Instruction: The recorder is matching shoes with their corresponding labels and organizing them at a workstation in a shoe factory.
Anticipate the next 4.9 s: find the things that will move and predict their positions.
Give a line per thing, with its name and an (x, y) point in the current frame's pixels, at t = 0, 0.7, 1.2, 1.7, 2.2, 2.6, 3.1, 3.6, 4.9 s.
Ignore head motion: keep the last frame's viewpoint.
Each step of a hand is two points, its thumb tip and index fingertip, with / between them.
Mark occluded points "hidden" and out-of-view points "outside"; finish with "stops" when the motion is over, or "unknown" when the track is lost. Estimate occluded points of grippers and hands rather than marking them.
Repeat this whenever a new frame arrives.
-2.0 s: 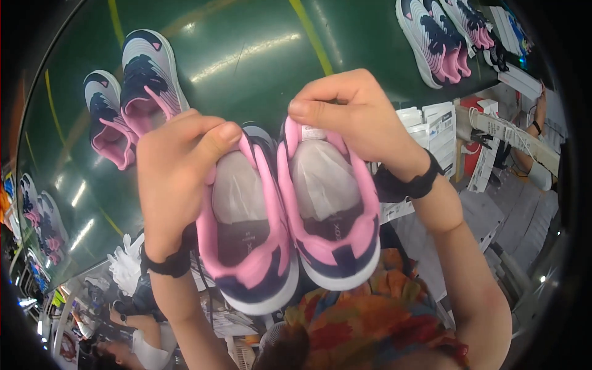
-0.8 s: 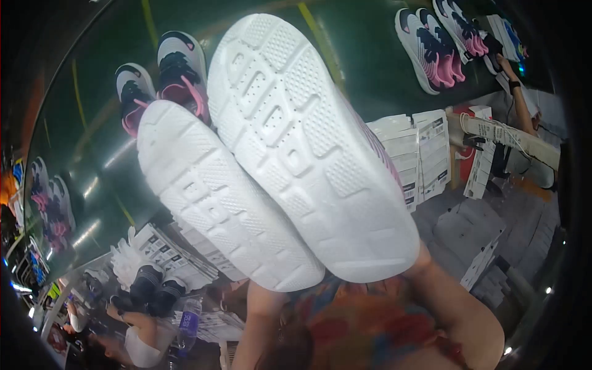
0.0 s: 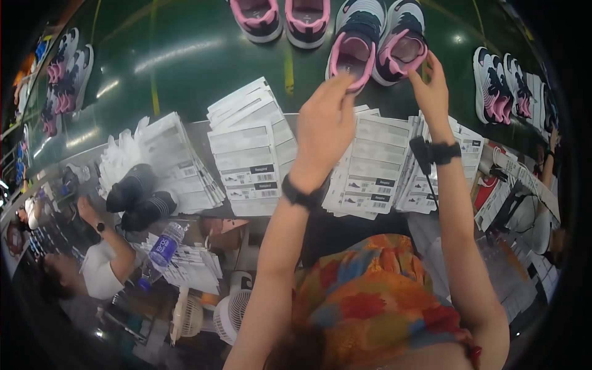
navy and pink sneaker (left, first pair): (354, 46) (368, 48) (368, 48) (368, 48) (368, 48) (368, 48) (381, 51) (435, 40) (435, 40)
navy and pink sneaker (right, first pair): (402, 42) (456, 64) stops
navy and pink sneaker (left, second pair): (256, 18) (256, 18) (256, 18) (256, 18) (256, 18) (256, 18) (256, 18) (311, 8) (255, 18)
navy and pink sneaker (right, second pair): (307, 22) (307, 22) (307, 22) (307, 22) (307, 22) (307, 22) (307, 22) (353, 20) (382, 62)
mostly peeled label sheet: (246, 168) (246, 173) (285, 198) (320, 219) (310, 185) (259, 163) (274, 160) stops
barcode shoe label (first): (248, 177) (253, 192) (297, 233) (310, 232) (327, 223) (430, 57) (472, 62) stops
barcode shoe label (second): (252, 192) (286, 226) (315, 253) (323, 265) (284, 203) (268, 178) (276, 171) stops
left hand: (342, 97)/(339, 75) (234, 192)/(229, 177) (235, 218)/(249, 185) (267, 195)/(290, 176) (263, 173)/(260, 150) (234, 157)/(229, 159) (312, 71)/(302, 37) (318, 69)/(314, 50) (376, 31)/outside
right hand: (408, 72)/(423, 53) (308, 182)/(309, 166) (337, 213)/(329, 191) (357, 226)/(361, 204) (383, 227)/(382, 230) (449, 68)/(457, 68) (378, 97)/(395, 74) (363, 48)/(368, 28) (463, 81)/(415, 52)

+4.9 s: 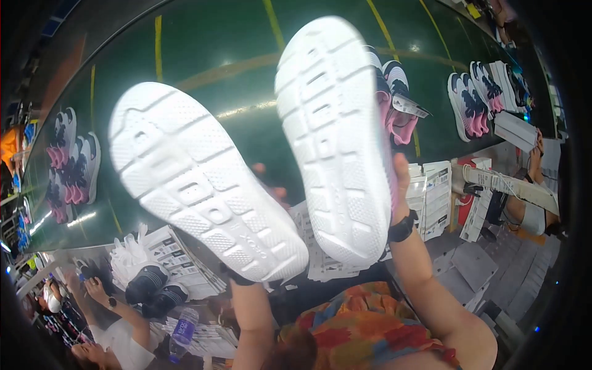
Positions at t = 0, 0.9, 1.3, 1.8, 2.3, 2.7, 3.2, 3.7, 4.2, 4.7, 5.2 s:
navy and pink sneaker (left, second pair): (208, 180) (288, 96) stops
navy and pink sneaker (right, second pair): (335, 143) (327, 85) stops
black striped sneaker (left): (145, 284) (145, 284) (145, 284) (145, 284) (145, 284) (145, 284) (145, 284) (145, 284) (145, 284) (137, 270) (116, 264)
black striped sneaker (right): (165, 301) (165, 301) (165, 301) (165, 301) (165, 301) (165, 301) (165, 301) (165, 301) (165, 301) (165, 301) (138, 284)
mostly peeled label sheet: (259, 251) (259, 251) (249, 246) (246, 244) (250, 243) (250, 250) (240, 247) (240, 247) hidden hidden hidden
barcode shoe label (second): (263, 259) (263, 259) (268, 249) (271, 260) (307, 289) (350, 95) (365, 105) stops
full sheet of barcode labels: hidden hidden hidden hidden hidden hidden (314, 255) (324, 266) (247, 247) stops
left hand: (284, 232)/(262, 183) (257, 239)/(250, 228) (276, 255)/(263, 236) (260, 247)/(259, 232) (249, 257)/(228, 260) (245, 268)/(236, 267) (302, 279)/(287, 267) (294, 288)/(292, 278) (193, 264)/(172, 264) (131, 274)/(120, 286) (128, 274)/(108, 270)
right hand: (408, 155)/(359, 137) (291, 227)/(283, 211) (279, 246)/(270, 238) (281, 273)/(281, 269) (327, 248)/(327, 255) (348, 93)/(369, 83) (327, 260)/(320, 243) (357, 278)/(358, 252) (405, 270)/(407, 260) (334, 258)/(352, 227) (352, 252)/(368, 224)

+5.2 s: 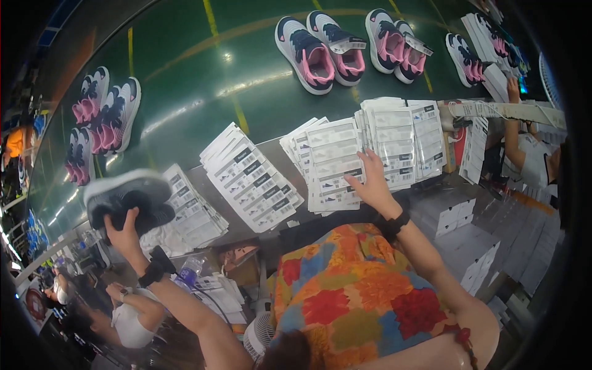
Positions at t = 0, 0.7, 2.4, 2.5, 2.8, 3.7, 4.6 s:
black striped sneaker (left): (125, 196) (309, 147) (304, 151) (303, 153) (334, 160) (306, 160) (399, 149)
black striped sneaker (right): (143, 217) (337, 136) (332, 153) (331, 154) (350, 171) (373, 171) (444, 163)
left hand: (136, 210)/(117, 212) (318, 180)/(313, 159) (305, 185)/(309, 157) (302, 187)/(305, 155) (308, 176)/(316, 137) (264, 185)/(261, 167) (462, 148)/(454, 129)
right hand: (347, 179)/(359, 152) (366, 166)/(371, 164) (339, 175)/(334, 158) (340, 176)/(331, 158) (369, 165)/(353, 143) (402, 186)/(400, 152) (465, 167)/(459, 163)

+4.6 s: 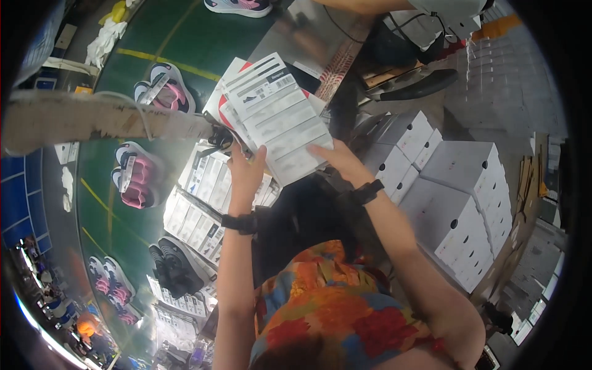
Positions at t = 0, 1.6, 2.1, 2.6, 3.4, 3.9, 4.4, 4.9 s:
label sheet with one label left: (280, 125) (211, 208) (275, 136) (245, 134) (245, 127) (249, 126) (254, 117) (278, 132)
barcode shoe label (third): hidden hidden hidden (285, 146) (283, 147) (283, 151) (308, 181) (327, 187)
left hand: (263, 149)/(243, 134) (221, 193)/(231, 202) (272, 174)/(239, 141) (228, 154)/(231, 156) (226, 141)/(231, 138) (226, 141)/(229, 138) (234, 138)/(235, 129) (308, 175)/(288, 146)
right hand: (309, 148)/(307, 143) (323, 161)/(334, 142) (337, 175)/(339, 160) (330, 163)/(332, 157) (308, 139)/(308, 127) (304, 146)/(302, 140) (338, 180)/(342, 179) (346, 189)/(352, 167)

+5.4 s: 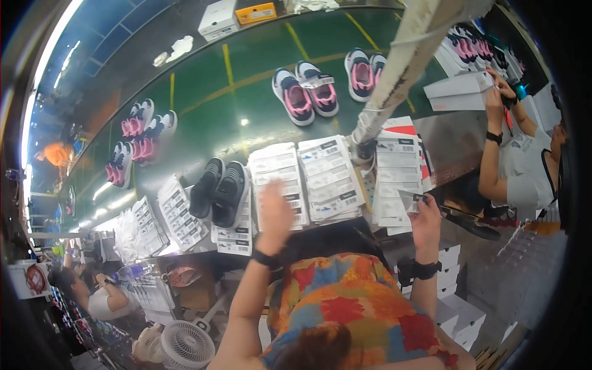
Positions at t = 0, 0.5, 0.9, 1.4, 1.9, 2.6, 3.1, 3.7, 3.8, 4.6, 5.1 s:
black striped sneaker (left): (206, 188) (211, 173) (345, 150) (413, 149) (406, 146) stops
black striped sneaker (right): (229, 193) (238, 193) (351, 199) (409, 182) (410, 177) stops
navy and pink sneaker (left, third pair): (145, 139) (145, 139) (145, 139) (145, 139) (153, 133) (164, 125) (178, 135) (172, 138) (164, 143) (190, 142) (170, 153)
navy and pink sneaker (right, third pair): (161, 136) (161, 136) (161, 136) (161, 136) (161, 136) (179, 124) (193, 131) (184, 131) (178, 136) (204, 132) (191, 142)
barcode shoe label (third): (413, 201) (284, 200) (352, 215) (417, 188) (417, 188) hidden hidden hidden hidden hidden hidden
left hand: (284, 204)/(280, 183) (209, 206)/(206, 200) (302, 192)/(310, 183) (386, 168)/(389, 164) (343, 197)/(354, 177) (176, 150)/(166, 138) (204, 170)/(199, 163) (184, 131)/(183, 130) (179, 131)/(179, 133) (190, 160)/(191, 153) (185, 153)/(189, 147)
right hand: (420, 202)/(423, 193) (283, 196)/(294, 178) (353, 212)/(400, 182) (453, 244)/(466, 243) (402, 225)/(415, 215) (245, 223)/(258, 203) (232, 206)/(241, 188) (197, 124)/(200, 122) (193, 125)/(197, 125) (217, 149)/(225, 138) (196, 162)/(202, 152)

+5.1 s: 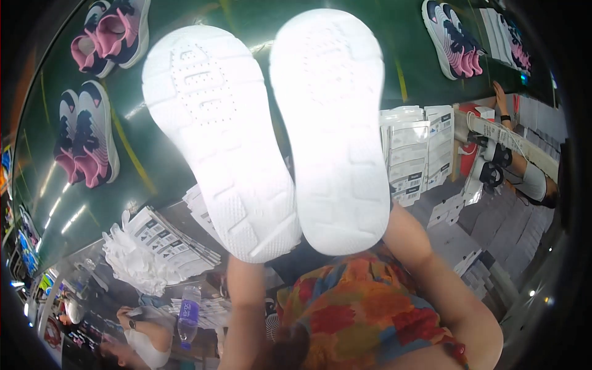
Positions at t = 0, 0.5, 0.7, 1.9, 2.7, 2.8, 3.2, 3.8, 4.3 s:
navy and pink sneaker (left, third pair): (220, 143) (215, 100) (209, 85) (236, 70) stops
navy and pink sneaker (right, third pair): (331, 131) (314, 91) (270, 66) (297, 52) stops
pair of navy and pink sneakers: (86, 134) (86, 134) (86, 134) (86, 134) (86, 134) (86, 134) (94, 130) (67, 180) (70, 171)
full sheet of barcode labels: (253, 223) (253, 223) (253, 223) (277, 249) (243, 212) stops
barcode shoe label (fourth): hidden hidden hidden (257, 253) (307, 44) (319, 42) (333, 54) stops
left hand: (251, 128)/(244, 106) (204, 116)/(204, 100) (213, 118)/(199, 108) (291, 277)/(233, 264) (216, 232)/(182, 223) (214, 224)/(179, 212) (140, 153)/(109, 144) (61, 149)/(44, 144) (167, 32)/(135, 38)
right hand: (318, 163)/(303, 127) (322, 108)/(315, 94) (296, 90)/(303, 81) (308, 265)/(307, 236) (303, 47)/(327, 37) (314, 47)/(355, 41) (313, 131)/(327, 98) (359, 191)/(367, 173) (357, 189)/(375, 170)

